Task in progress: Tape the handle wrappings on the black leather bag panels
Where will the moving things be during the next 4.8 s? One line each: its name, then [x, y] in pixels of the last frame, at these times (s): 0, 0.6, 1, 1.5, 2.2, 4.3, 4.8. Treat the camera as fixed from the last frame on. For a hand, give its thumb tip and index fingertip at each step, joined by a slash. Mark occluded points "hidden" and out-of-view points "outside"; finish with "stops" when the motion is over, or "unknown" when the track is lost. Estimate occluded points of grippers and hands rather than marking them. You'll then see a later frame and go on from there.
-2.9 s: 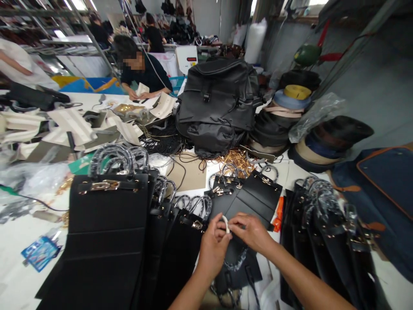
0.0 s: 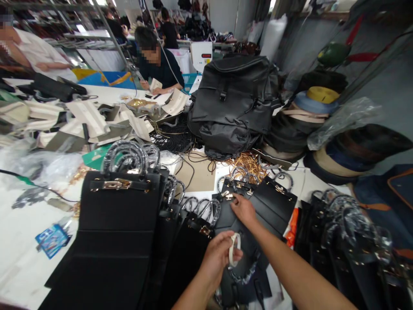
roll of white tape: [235, 250] [237, 250] [236, 266] [244, 261] [241, 257] hidden hidden
black leather bag panel with handles: [265, 226] [265, 226] [265, 226] [265, 226] [265, 226] [261, 220] [236, 242]
left hand: [233, 239]/[234, 235] [242, 260]/[235, 238] [239, 252]/[240, 253] [240, 241]/[241, 245] [239, 238]/[240, 244] unknown
right hand: [233, 203]/[231, 197] [240, 251]/[239, 255] [238, 249]/[239, 254] [241, 196]/[240, 200] [241, 183]/[240, 185] [304, 214]/[296, 208] [269, 239]/[271, 223]

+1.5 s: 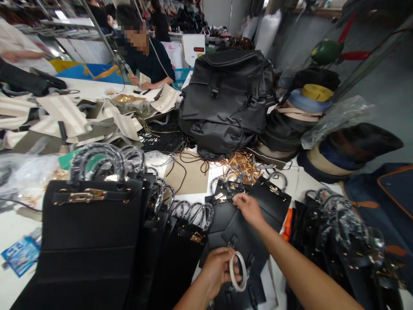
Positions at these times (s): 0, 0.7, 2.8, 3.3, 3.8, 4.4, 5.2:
roll of white tape: [238, 271] [235, 265] hidden hidden outside outside outside
black leather bag panel with handles: [258, 229] [258, 229] [255, 224] [229, 249] [235, 237] stops
right hand: [235, 200]/[234, 204] [235, 185]/[234, 187] [300, 219]/[291, 212] [264, 248]/[266, 230] outside unknown

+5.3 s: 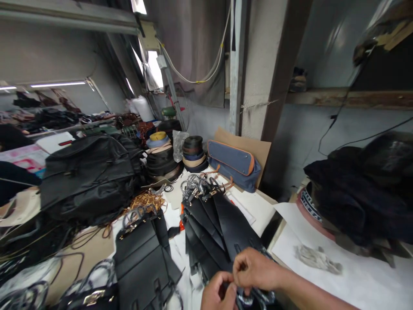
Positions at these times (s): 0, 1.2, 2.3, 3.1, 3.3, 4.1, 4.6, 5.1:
roll of white tape: [235, 294] [235, 227] [235, 228] [232, 224] [217, 240] [137, 302] [192, 245] [218, 235]
black leather bag panel with handles: [235, 226] [235, 226] [235, 226] [242, 221] [225, 224] [142, 268] stops
left hand: [235, 281]/[235, 285] [230, 216]/[232, 225] [229, 218]/[232, 224] [232, 228]/[236, 229] [213, 243]/[217, 245] [133, 295]/[142, 287] [196, 252]/[190, 238] [217, 225]/[218, 231]
right hand: [239, 281]/[236, 286] [222, 185]/[222, 188] [220, 188]/[220, 190] [226, 183]/[229, 185] [201, 186]/[205, 188] [142, 274]/[142, 281] [193, 243]/[194, 247] [217, 220]/[217, 226]

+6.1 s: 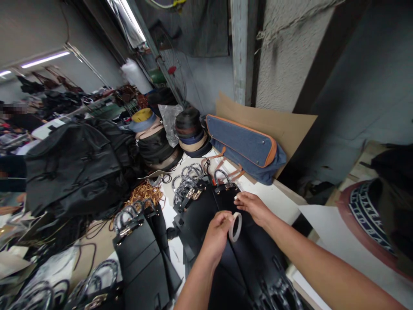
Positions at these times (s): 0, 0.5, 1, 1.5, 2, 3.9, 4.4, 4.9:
roll of white tape: [236, 226] [231, 202] [225, 202] [225, 202] [224, 202] outside outside outside
black leather bag panel with handles: [257, 251] [257, 251] [257, 251] [257, 251] [257, 251] [134, 290] [144, 279] [144, 279]
left hand: [233, 216]/[234, 221] [227, 197]/[228, 200] [220, 198]/[221, 198] [220, 198]/[221, 199] [219, 199]/[220, 199] outside unknown
right hand: [237, 194]/[237, 199] [232, 183]/[231, 185] [232, 182]/[230, 184] [229, 185]/[228, 187] [230, 185]/[229, 190] outside unknown

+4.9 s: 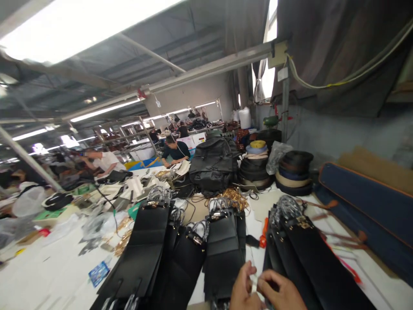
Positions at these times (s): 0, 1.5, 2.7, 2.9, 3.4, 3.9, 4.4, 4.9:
roll of white tape: [254, 283] [331, 288] [307, 261] [311, 265] [324, 261] [315, 254] stops
left hand: [258, 290]/[249, 262] [321, 264]/[318, 271] [311, 250]/[314, 260] [314, 250]/[316, 263] [323, 243]/[322, 254] [314, 242]/[315, 251] [310, 241]/[313, 248] [310, 239]/[312, 247]

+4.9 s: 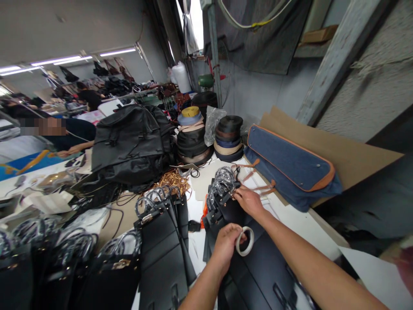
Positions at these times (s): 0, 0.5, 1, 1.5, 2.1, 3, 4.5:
roll of white tape: [245, 241] [251, 244] [243, 269] outside [169, 279] [225, 289] [227, 247]
black leather bag panel with handles: [265, 256] [271, 254] [286, 281] [144, 306] [160, 266] stops
left hand: [241, 228]/[243, 233] [246, 231]/[248, 237] [230, 242]/[234, 247] [71, 305]/[84, 297] [166, 277]/[173, 261] [230, 265]/[229, 270] [224, 234]/[226, 238]
right hand: [236, 194]/[236, 198] [248, 202]/[249, 193] [274, 225]/[261, 211] [157, 244]/[157, 232] [181, 267]/[179, 258] [229, 267]/[229, 272] [229, 214]/[225, 212]

